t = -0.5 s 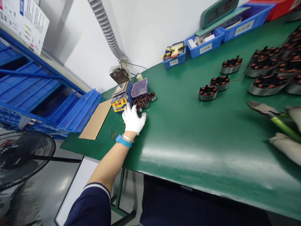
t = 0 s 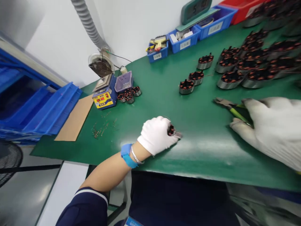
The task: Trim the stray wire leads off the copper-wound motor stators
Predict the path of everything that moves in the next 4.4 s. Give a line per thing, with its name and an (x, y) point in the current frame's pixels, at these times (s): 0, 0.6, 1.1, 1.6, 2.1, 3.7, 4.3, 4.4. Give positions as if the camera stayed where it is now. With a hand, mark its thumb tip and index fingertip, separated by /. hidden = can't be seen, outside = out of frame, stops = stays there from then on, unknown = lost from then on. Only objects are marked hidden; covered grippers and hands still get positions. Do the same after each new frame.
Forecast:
copper-wound motor stator: (171, 131) (192, 141) (187, 137) (188, 138) (193, 144) (188, 145) (189, 145) (190, 146)
left hand: (176, 133)/(166, 128) (204, 148)/(191, 116) (200, 147)/(186, 113) (199, 150)/(181, 109) (203, 158)/(186, 112) (194, 161)/(188, 137) (202, 154)/(199, 136) (200, 155)/(197, 145)

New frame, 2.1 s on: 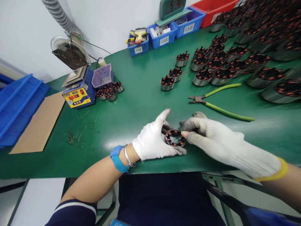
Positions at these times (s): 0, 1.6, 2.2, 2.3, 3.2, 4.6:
copper-wound motor stator: (175, 139) (171, 140) (172, 140) (173, 142) (177, 144) (181, 154)
left hand: (184, 152)/(169, 108) (176, 155)/(171, 132) (183, 148)/(181, 131) (182, 149)/(179, 140) (181, 148)/(178, 145) (185, 157)/(172, 146)

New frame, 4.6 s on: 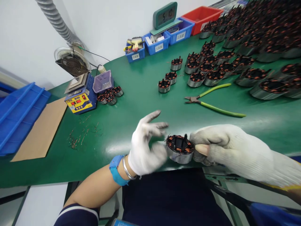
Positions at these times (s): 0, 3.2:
copper-wound motor stator: (180, 149) (157, 129)
left hand: (183, 152)/(171, 144) (161, 127)/(160, 129)

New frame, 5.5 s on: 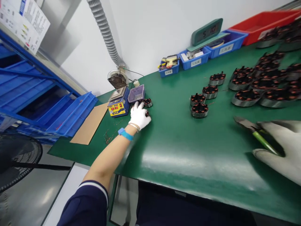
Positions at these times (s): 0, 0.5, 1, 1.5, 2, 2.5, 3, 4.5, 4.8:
copper-wound motor stator: (146, 113) (198, 152) (199, 155) (198, 154) (202, 155) (208, 161) (203, 160) (210, 164) (211, 165)
left hand: (149, 118)/(149, 116) (209, 166)/(196, 136) (210, 168)/(200, 149) (213, 171)/(199, 135) (218, 170)/(201, 128) (219, 178)/(200, 124) (213, 181)/(204, 129) (215, 172)/(211, 169) (216, 170)/(211, 166)

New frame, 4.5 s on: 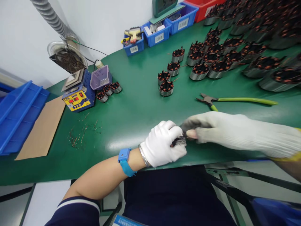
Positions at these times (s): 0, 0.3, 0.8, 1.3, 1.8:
copper-wound motor stator: (179, 141) (179, 142) (173, 141) (178, 129) (178, 132)
left hand: (181, 143)/(178, 141) (182, 141)/(178, 139) (187, 155)/(174, 116) (186, 151)/(177, 130) (187, 146)/(184, 130)
right hand: (182, 134)/(183, 134) (175, 146)/(187, 148) (182, 140)/(190, 147) (182, 134)/(191, 140) (185, 137)/(196, 146)

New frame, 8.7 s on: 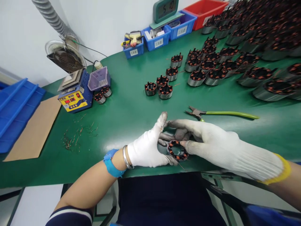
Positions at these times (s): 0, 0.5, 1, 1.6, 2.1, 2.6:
copper-wound motor stator: (178, 151) (177, 148) (168, 141) (169, 144) (173, 148) (174, 147)
left hand: (177, 164)/(164, 109) (182, 163)/(178, 117) (176, 156)/(168, 133) (179, 150)/(176, 136) (176, 148)/(174, 143) (176, 147)/(174, 146)
right hand: (184, 140)/(163, 124) (191, 139)/(179, 130) unknown

